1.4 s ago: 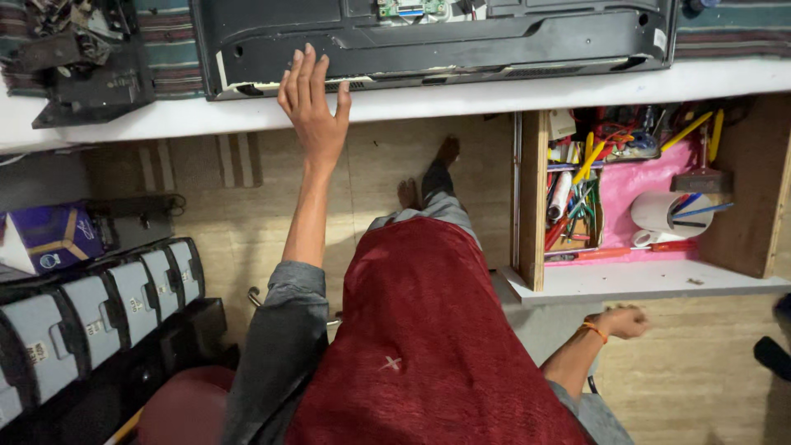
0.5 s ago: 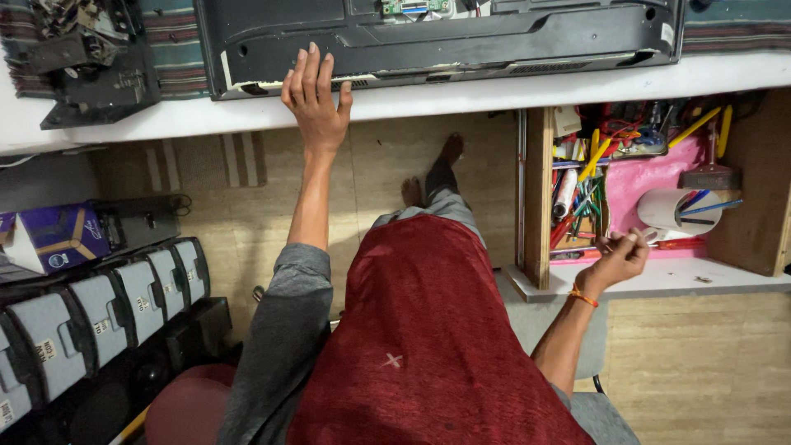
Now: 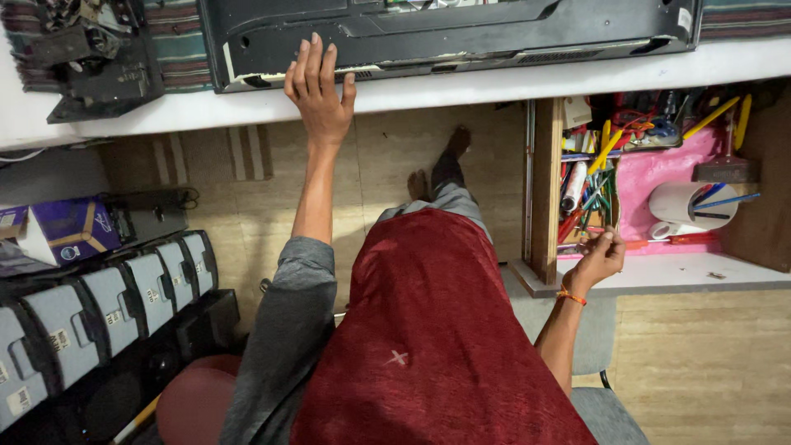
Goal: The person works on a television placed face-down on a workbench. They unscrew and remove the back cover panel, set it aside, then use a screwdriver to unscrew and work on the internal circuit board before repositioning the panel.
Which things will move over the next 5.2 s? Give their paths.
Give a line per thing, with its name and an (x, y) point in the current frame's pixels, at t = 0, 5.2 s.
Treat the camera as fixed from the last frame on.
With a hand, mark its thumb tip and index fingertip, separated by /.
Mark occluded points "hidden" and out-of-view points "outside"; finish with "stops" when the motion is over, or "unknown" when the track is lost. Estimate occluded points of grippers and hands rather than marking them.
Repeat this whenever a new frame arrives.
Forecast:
right hand: (615, 225)/(611, 219) (569, 194)/(577, 194)

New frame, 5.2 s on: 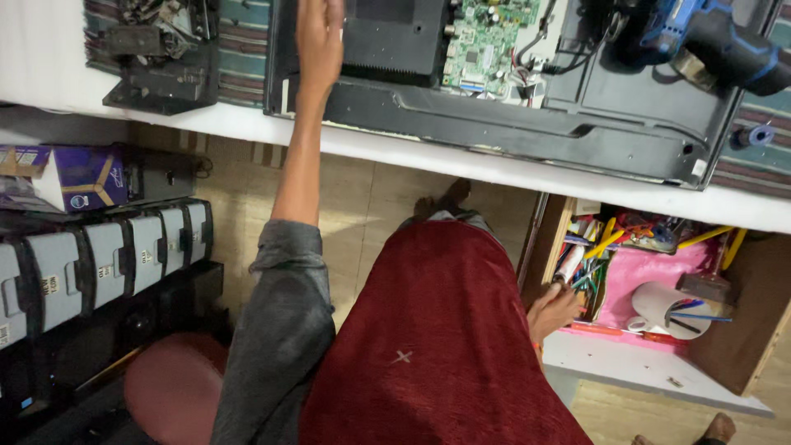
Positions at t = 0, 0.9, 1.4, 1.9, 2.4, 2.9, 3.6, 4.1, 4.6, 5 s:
black marker pen with blue end: (684, 305) (684, 305) (684, 305) (684, 305) (684, 305) (684, 305) (684, 305) (684, 305) (714, 324) (741, 341)
blue marker cap: (696, 303) (696, 303) (696, 303) (696, 303) (696, 303) (696, 303) (696, 303) (696, 303) (717, 316) (736, 328)
right hand: (562, 276)/(568, 275) (565, 113)/(566, 107) (559, 115)/(560, 116) (557, 118)/(558, 118) (561, 120)/(557, 123) (560, 117)/(559, 118) (581, 193)/(583, 180) (626, 309)/(624, 305) (708, 301)/(719, 309) (750, 329)/(754, 333)

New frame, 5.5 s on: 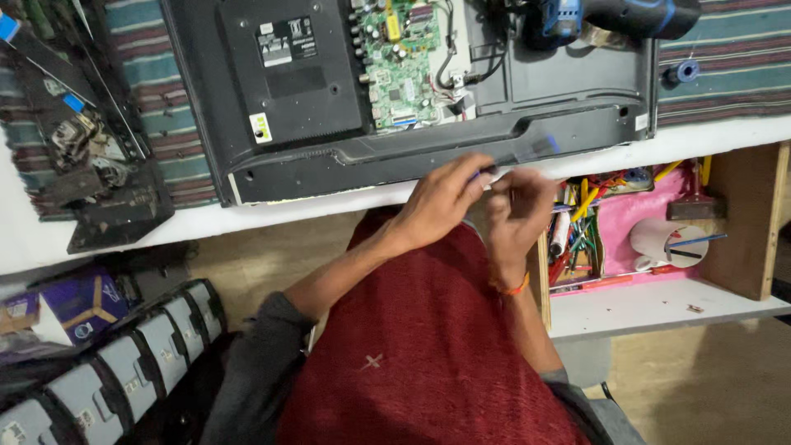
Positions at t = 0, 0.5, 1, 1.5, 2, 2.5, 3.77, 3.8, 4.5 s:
black marker pen with blue end: (522, 158) (696, 168) (527, 13) outside outside outside stops
blue marker cap: (489, 169) (410, 210) outside outside outside outside outside stops
bundled black power cord: (497, 22) (497, 22) outside outside outside stops
left hand: (483, 182)/(489, 166) (443, 228)/(408, 227) outside outside outside outside outside stops
right hand: (496, 194)/(500, 181) (673, 132)/(655, 139) outside outside outside stops

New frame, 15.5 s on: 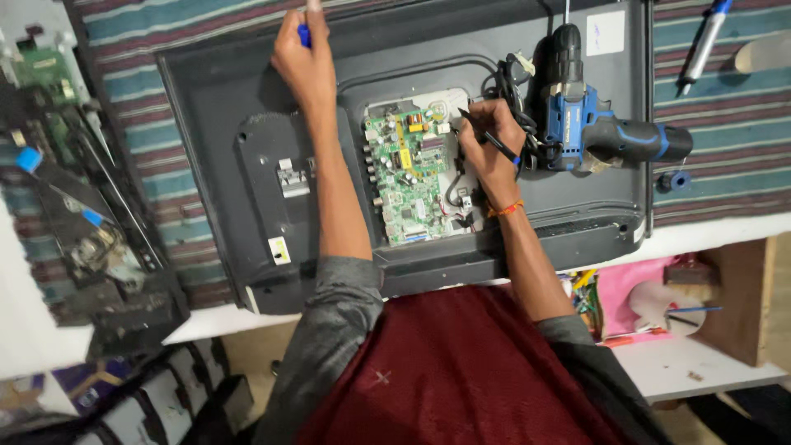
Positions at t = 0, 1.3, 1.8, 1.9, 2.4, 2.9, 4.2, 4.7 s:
blue marker cap: (304, 36) (334, 59) (333, 59) stops
left hand: (315, 4)/(317, 34) (344, 25)/(337, 63) stops

